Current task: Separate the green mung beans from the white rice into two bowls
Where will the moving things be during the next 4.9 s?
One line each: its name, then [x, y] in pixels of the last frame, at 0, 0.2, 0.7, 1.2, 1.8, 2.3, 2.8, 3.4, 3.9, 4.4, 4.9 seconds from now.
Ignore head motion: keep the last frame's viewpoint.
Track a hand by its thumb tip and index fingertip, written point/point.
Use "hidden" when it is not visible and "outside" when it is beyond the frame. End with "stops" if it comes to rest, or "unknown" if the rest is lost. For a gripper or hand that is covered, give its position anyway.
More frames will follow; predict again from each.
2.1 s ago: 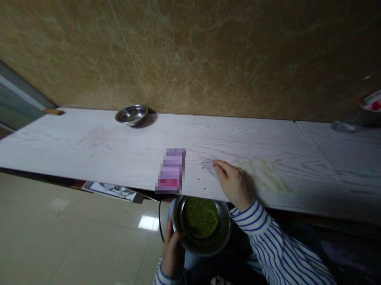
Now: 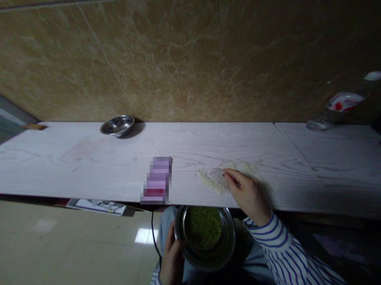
large steel bowl of mung beans: [205, 235] [206, 235] [208, 236] [210, 236] [211, 236] [214, 236] [219, 237] [220, 237] [229, 240] stops
clear plastic protractor: [217, 176] [219, 168] [220, 175] [215, 171] [226, 165] [223, 176] [239, 169] [251, 170] [277, 176] [261, 173] [257, 164]
pile of white rice: [229, 176] [226, 178] [227, 179] [223, 179] [222, 178] [225, 180] [231, 179] [238, 180] [239, 179] [240, 179] [237, 178]
left hand: [182, 234]/[180, 217] [182, 234]/[181, 218] [185, 234]/[183, 218] [186, 235]/[184, 217] [187, 234]/[185, 217] [191, 233]/[187, 217] [196, 234]/[192, 217] [196, 232]/[196, 217] [205, 233]/[202, 217] stops
right hand: [227, 175]/[220, 170] [227, 170]/[221, 165] [228, 174]/[220, 170] [224, 171]/[216, 167] [232, 165]/[226, 160] [235, 174]/[227, 169] [249, 169]/[242, 164] [264, 173]/[256, 167] [287, 177]/[281, 170] [271, 176]/[262, 170] [264, 164]/[258, 159]

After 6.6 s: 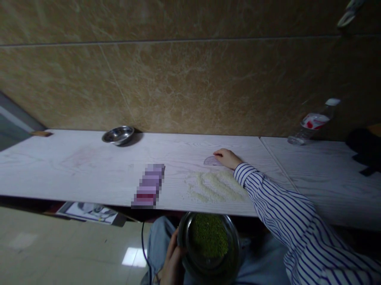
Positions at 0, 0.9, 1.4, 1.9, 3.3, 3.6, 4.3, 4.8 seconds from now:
large steel bowl of mung beans: [210, 245] [214, 224] [216, 210] [214, 203] [250, 147] [250, 145] [249, 145] [254, 143]
right hand: [215, 156]/[211, 155] [237, 211]/[227, 199] [252, 204]/[238, 196] unknown

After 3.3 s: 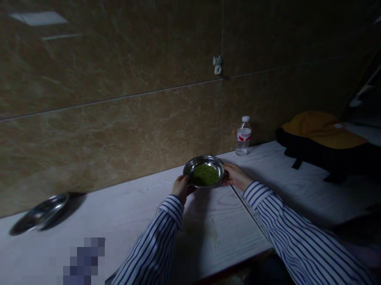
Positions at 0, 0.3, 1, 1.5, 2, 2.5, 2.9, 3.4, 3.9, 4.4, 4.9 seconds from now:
large steel bowl of mung beans: [205, 172] [206, 167] [207, 167] [209, 165] stops
small steel bowl: [40, 215] [40, 215] [40, 215] [40, 215] [40, 215] [40, 215] [40, 215] [44, 213] [4, 222] [62, 243] [132, 264]
left hand: [189, 175]/[191, 174] [193, 165]/[193, 167] unknown
right hand: [220, 166]/[217, 168] [218, 159]/[217, 161] [224, 161]/[221, 162] [208, 157]/[204, 157] [153, 178]/[150, 180] [97, 198]/[95, 202] [76, 203]/[74, 208] [66, 206]/[68, 202] [40, 217]/[42, 214] [95, 215]/[100, 220] [152, 239]/[162, 243]

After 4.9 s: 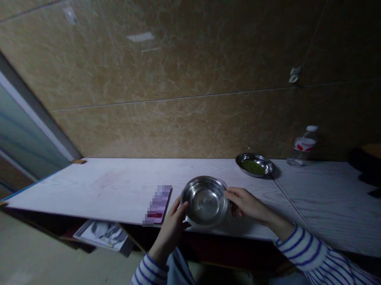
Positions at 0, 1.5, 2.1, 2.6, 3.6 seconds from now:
small steel bowl: [205, 202] [183, 191] stops
left hand: [187, 201]/[187, 193] [170, 193]/[170, 187] [170, 193]/[171, 188] [170, 193]/[170, 187] [167, 194]/[168, 188]
right hand: [220, 192]/[222, 200] [220, 187]/[216, 181] [222, 187]/[216, 182] [219, 184]/[215, 187] [221, 186]/[215, 181]

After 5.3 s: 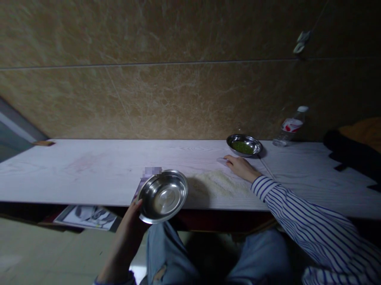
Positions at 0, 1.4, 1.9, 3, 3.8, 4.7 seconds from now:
small steel bowl: hidden [228, 227] [238, 226] [236, 221] [240, 223] [233, 225]
clear plastic protractor: [223, 160] [241, 177] [249, 171] [238, 185] [240, 200] [239, 196]
right hand: [227, 162]/[223, 159] [248, 181]/[243, 175] [253, 174]/[249, 169] [244, 188]/[237, 183] [248, 202]/[240, 195] [246, 199]/[239, 193]

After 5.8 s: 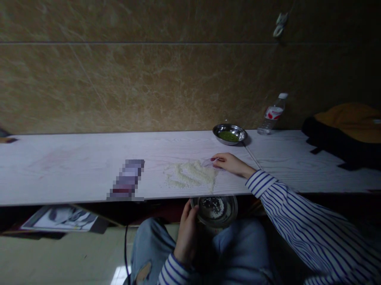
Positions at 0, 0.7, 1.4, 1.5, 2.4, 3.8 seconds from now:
clear plastic protractor: [208, 163] [219, 164] [220, 182] [220, 183] [221, 164] [217, 180]
right hand: [214, 165]/[208, 162] [224, 167]/[219, 163] [224, 183]/[219, 178] [224, 184]/[218, 179] [226, 166]/[222, 163] [223, 182]/[217, 178]

